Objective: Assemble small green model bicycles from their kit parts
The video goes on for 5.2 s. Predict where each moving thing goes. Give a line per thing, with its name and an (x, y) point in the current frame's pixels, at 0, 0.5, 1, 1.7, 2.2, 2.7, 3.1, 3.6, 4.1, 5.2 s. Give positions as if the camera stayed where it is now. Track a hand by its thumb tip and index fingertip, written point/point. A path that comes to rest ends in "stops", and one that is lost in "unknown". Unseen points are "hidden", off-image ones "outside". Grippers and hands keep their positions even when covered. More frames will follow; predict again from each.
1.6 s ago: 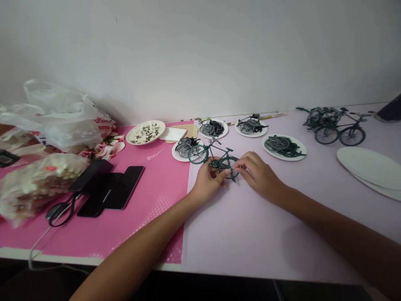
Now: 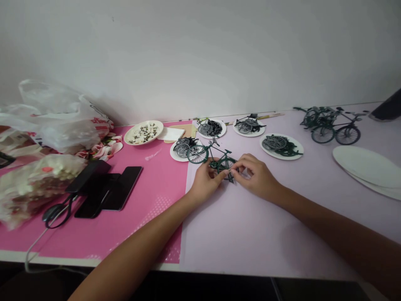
small green model bicycle: (212, 158) (212, 158) (206, 155) stops
thin black mini screwdriver: hidden hidden (245, 163) (244, 158) hidden hidden hidden hidden hidden (238, 172)
left hand: (231, 171)/(220, 163) (233, 172)/(220, 163) (225, 166)/(213, 159) (222, 165)/(212, 158) (222, 166)/(213, 158) (222, 166)/(213, 158) (221, 166)/(213, 159) (223, 166)/(216, 160) stops
right hand: (233, 171)/(233, 174) (233, 171)/(233, 174) (243, 161)/(243, 161) (241, 159)/(238, 159) (240, 166)/(232, 169) (240, 173)/(227, 172) (240, 173)/(227, 172) (242, 170)/(228, 171) (240, 172)/(227, 172) (232, 172)/(237, 175)

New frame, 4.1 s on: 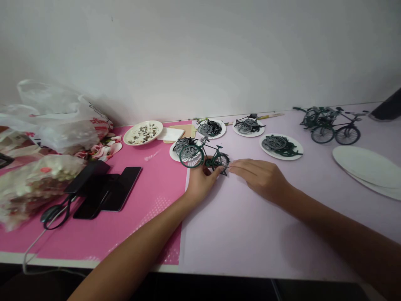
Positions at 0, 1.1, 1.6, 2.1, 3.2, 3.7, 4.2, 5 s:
right hand: (239, 172)/(226, 172) (232, 172)/(237, 175) (233, 172)/(232, 169) (235, 170)/(235, 172) (235, 170)/(236, 175) (232, 171)/(239, 178) (236, 171)/(236, 171) (233, 170)/(240, 177)

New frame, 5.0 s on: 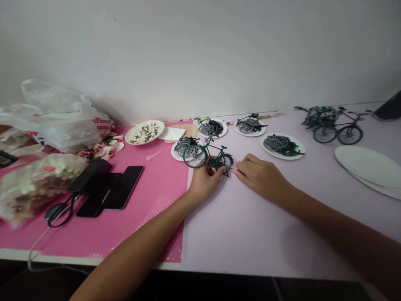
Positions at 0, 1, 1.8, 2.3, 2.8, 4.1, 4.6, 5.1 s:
thin black mini screwdriver: (240, 171) (240, 170) (239, 170) (240, 170) (239, 171) (240, 171) (247, 169) (251, 155)
right hand: (235, 170)/(241, 177) (234, 169)/(240, 173) (235, 171)/(236, 172) (235, 169)/(242, 174) (236, 171)/(238, 172) (235, 171)/(239, 174) (241, 166)/(247, 176) (236, 164)/(248, 162)

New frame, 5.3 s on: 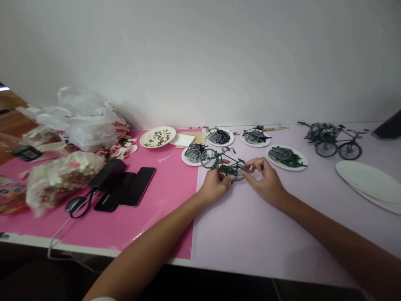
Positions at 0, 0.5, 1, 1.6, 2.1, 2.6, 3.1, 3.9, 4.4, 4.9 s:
small green model bicycle: (222, 162) (244, 160) (229, 163) (224, 163) (225, 161) (225, 161) (224, 160) (227, 161) stops
thin black mini screwdriver: (258, 166) hidden hidden (256, 167) (248, 173) (248, 174) (257, 163) (262, 162) stops
left hand: (236, 176)/(229, 163) (242, 172)/(237, 165) (238, 168)/(231, 160) (234, 170)/(227, 161) (235, 169)/(228, 164) (235, 168)/(227, 163) (235, 167)/(224, 162) (238, 174)/(229, 163) stops
right hand: (242, 171)/(258, 172) (252, 170)/(266, 177) (238, 186)/(248, 187) (249, 177)/(257, 175) (249, 177)/(252, 179) (247, 176)/(249, 178) (243, 171)/(256, 172) (245, 164)/(257, 168) (245, 165)/(256, 169) (242, 167)/(257, 169)

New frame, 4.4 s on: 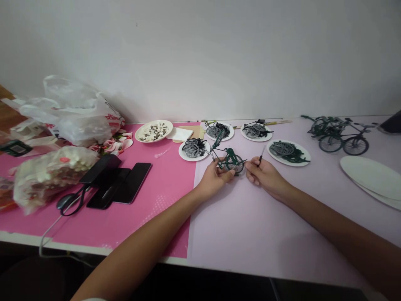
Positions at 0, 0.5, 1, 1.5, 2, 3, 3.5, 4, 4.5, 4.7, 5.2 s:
small green model bicycle: (227, 158) (228, 158) (229, 159) (227, 159) (227, 158) (228, 158) (225, 156) (221, 154) stops
thin black mini screwdriver: (260, 159) (263, 158) (265, 160) (265, 159) (256, 164) (252, 171) (261, 166) hidden hidden hidden hidden
left hand: (238, 171)/(228, 159) (239, 172)/(230, 159) (244, 179)/(230, 162) (243, 178)/(230, 163) (243, 174)/(229, 162) (242, 174)/(230, 165) (240, 170)/(226, 162) (236, 166)/(222, 159) stops
right hand: (245, 161)/(257, 166) (242, 163)/(257, 165) (243, 164)/(259, 166) (239, 168)/(260, 167) (239, 170)/(251, 172) (241, 171)/(259, 178) (250, 163)/(256, 172) (249, 153)/(246, 156) (229, 145)/(228, 145) (230, 146)/(229, 146) (244, 143)/(243, 144)

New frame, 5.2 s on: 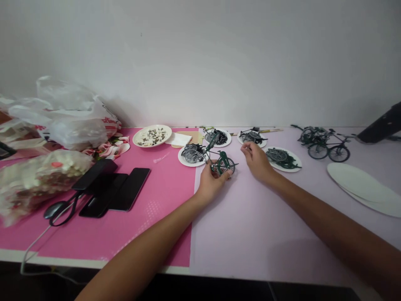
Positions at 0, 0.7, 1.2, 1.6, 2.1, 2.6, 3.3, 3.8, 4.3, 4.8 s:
right hand: (242, 149)/(241, 150) (235, 169)/(235, 171) (234, 169)/(235, 171) (234, 168)/(235, 169) (235, 169)/(235, 170) (235, 170)/(235, 171) (235, 170)/(232, 172) (234, 173)/(229, 172) (237, 172)/(234, 170) (232, 180)/(229, 181)

